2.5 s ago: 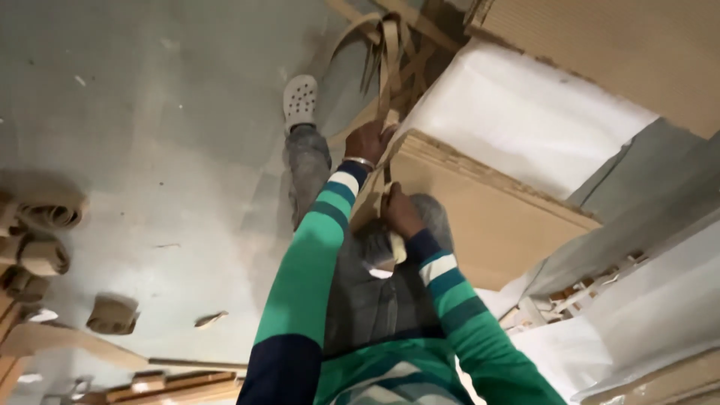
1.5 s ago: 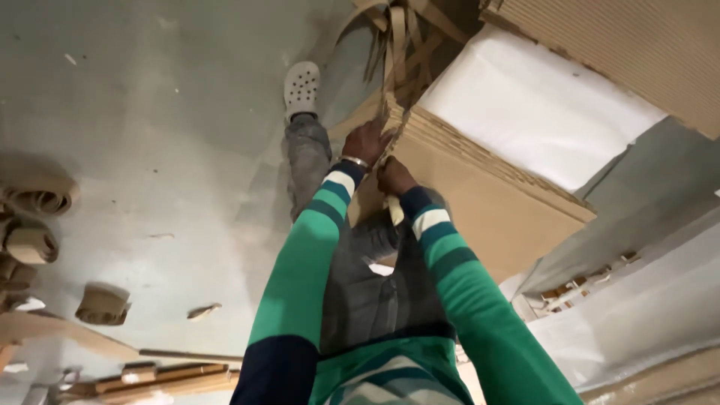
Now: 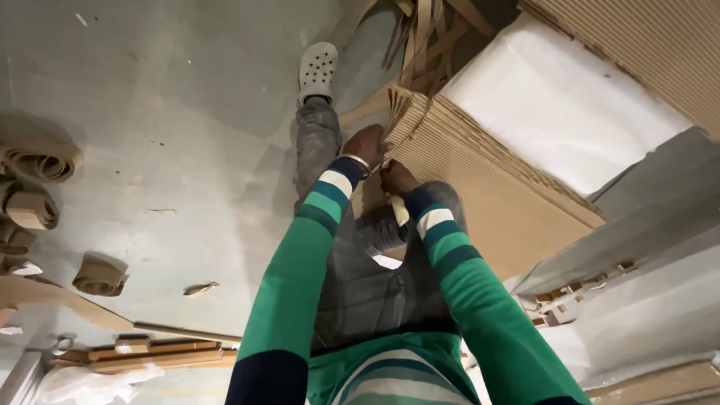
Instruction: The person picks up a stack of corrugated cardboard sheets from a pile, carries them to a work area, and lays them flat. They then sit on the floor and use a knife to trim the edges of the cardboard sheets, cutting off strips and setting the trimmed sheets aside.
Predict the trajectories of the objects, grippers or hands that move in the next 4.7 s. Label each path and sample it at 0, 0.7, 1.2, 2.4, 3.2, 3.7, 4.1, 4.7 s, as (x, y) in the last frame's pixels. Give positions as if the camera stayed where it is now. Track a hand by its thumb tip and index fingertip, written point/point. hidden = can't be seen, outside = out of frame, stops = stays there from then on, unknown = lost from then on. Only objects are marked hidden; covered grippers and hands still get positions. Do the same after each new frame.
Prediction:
knife with cream handle: (395, 194) (388, 219) (391, 207) (377, 214) (371, 222) (367, 240) (363, 245) (356, 245)
bunch of cardboard strips: (396, 126) (390, 130) (391, 135) (361, 155) (361, 154) (358, 155) (359, 161) (352, 163)
left hand: (385, 147)/(378, 136) (376, 154)/(370, 148) (370, 151)/(374, 142) (354, 182)/(341, 172) (358, 181)/(349, 169) (348, 186)/(345, 180) (343, 192)/(342, 182) (340, 193)/(341, 191)
right hand: (380, 171)/(385, 173) (379, 210)/(385, 204) (380, 192)/(384, 190) (364, 199)/(367, 203) (358, 205)/(361, 207) (358, 230)/(357, 235) (350, 229)/(353, 227) (346, 229)/(346, 230)

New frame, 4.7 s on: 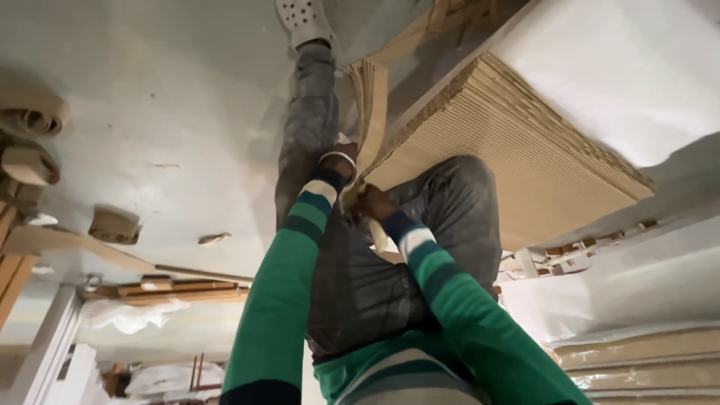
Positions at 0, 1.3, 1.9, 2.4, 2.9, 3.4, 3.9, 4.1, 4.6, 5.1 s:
knife with cream handle: (369, 214) (355, 224) (351, 218) (354, 220) (355, 228) (346, 226) (343, 227) (341, 223) (346, 215) (338, 219)
bunch of cardboard strips: (368, 121) (358, 119) (359, 120) (365, 120) (361, 119) (362, 124) (354, 119) (360, 119) (359, 103) (361, 111)
left hand: (354, 157)/(354, 154) (340, 154)/(340, 152) (343, 162)/(343, 158) (345, 165)/(345, 154) (346, 159)/(345, 158) (342, 174)/(342, 167) (339, 169)/(338, 167) (344, 166)/(341, 162) (345, 145)/(345, 147) (342, 154)/(341, 155)
right hand: (359, 197)/(359, 197) (343, 217)/(346, 215) (340, 197)/(345, 192) (342, 216)/(343, 207) (344, 223)/(346, 213) (334, 202)/(336, 198) (335, 226)/(339, 218) (331, 201)/(332, 197) (335, 213)/(341, 207) (331, 212)/(336, 208)

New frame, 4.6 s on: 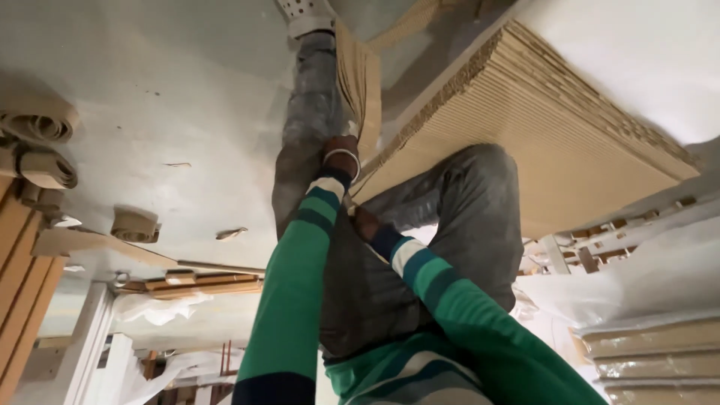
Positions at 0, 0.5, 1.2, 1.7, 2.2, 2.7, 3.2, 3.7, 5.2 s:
stack of corrugated cardboard sheets: (529, 135) (529, 135) (529, 135) (529, 135) (529, 135) (529, 135) (529, 135) (528, 201) (491, 161)
knife with cream handle: (359, 223) (352, 226) (359, 243) (365, 257) (421, 259) (596, 196) (581, 181) (635, 210) (498, 365)
bunch of cardboard strips: (364, 108) (367, 115) (361, 103) (341, 15) (447, 6) outside outside hidden hidden
left hand: (353, 154)/(352, 155) (350, 162)/(349, 163) (349, 151)/(350, 146) (356, 66)/(351, 22) (419, 50)/(423, 5) (472, 125)/(460, 86) (472, 126)/(463, 97) (466, 123)/(451, 93) (483, 95)/(527, 58)
right hand: (347, 221)/(353, 214) (344, 220)/(348, 216) (343, 238)/(344, 230) (363, 266)/(358, 253) (422, 273)/(419, 249) (537, 183)/(543, 183) (511, 170)/(522, 175) (525, 172)/(538, 174) (436, 230)/(428, 234)

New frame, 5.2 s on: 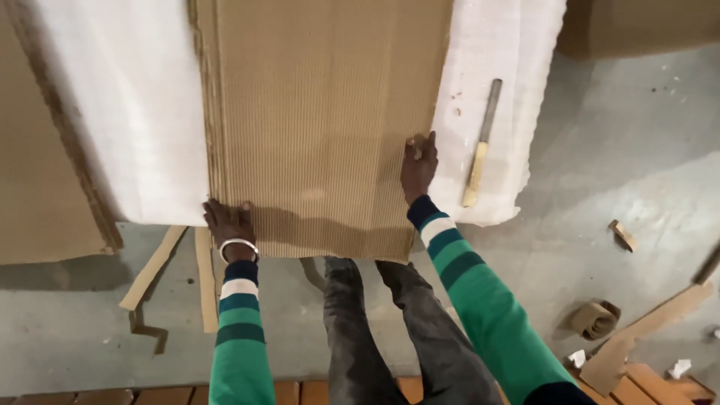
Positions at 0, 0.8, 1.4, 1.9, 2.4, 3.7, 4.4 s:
stack of corrugated cardboard sheets: (324, 96) (326, 97) (341, 113) (287, 148) (285, 155) (269, 129) (269, 114)
left hand: (248, 205)/(212, 199) (252, 206)/(207, 200) (283, 238)/(266, 227) (376, 275)/(359, 270) (374, 269)/(347, 264) (293, 234)/(265, 239) (298, 230)/(272, 237)
right hand: (411, 142)/(434, 131) (417, 140)/(436, 132) (434, 135)/(440, 125) (411, 114)/(413, 95) (403, 103)/(404, 81) (359, 72)/(357, 51) (360, 50)/(359, 44)

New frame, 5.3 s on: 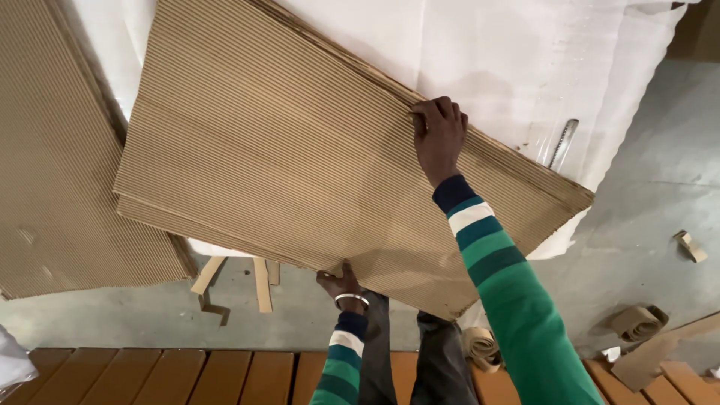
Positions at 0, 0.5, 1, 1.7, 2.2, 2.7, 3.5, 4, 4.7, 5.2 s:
stack of corrugated cardboard sheets: (324, 166) (324, 165) (323, 163) (327, 163) (326, 162) (325, 163) (325, 164) (334, 162) (353, 173) (366, 179)
left hand: (346, 262)/(324, 267) (348, 261)/(327, 267) (347, 260)/(326, 266) (347, 261)/(327, 266) (348, 259)/(327, 265) (349, 258)/(328, 264) (348, 256)/(307, 264) stops
right hand: (414, 114)/(415, 111) (414, 110)/(416, 106) (411, 114)/(414, 92) (415, 115)/(411, 94) (418, 110)/(416, 90) (419, 109)/(413, 81) (424, 118)/(401, 83) (430, 116)/(408, 85) (438, 134)/(444, 104) (537, 194)/(556, 180)

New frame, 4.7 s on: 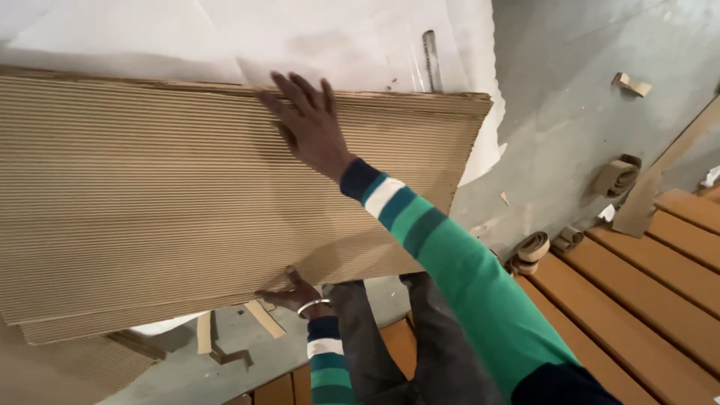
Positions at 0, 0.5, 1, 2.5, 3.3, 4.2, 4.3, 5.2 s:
stack of corrugated cardboard sheets: (231, 197) (249, 195) (262, 193) (263, 192) (267, 190) (254, 216) (260, 210) (265, 216)
left hand: (288, 264)/(253, 292) (289, 264)/(254, 291) (289, 266)/(255, 289) (293, 261)/(260, 285) (294, 261)/(261, 284) (286, 277)/(261, 309) (287, 280)/(274, 291) (299, 277)/(290, 272)
right hand: (280, 121)/(258, 91) (418, 128)/(425, 107) (426, 109)/(426, 110) (431, 104)/(429, 104) (428, 101)/(429, 102) (346, 216)/(318, 186) stops

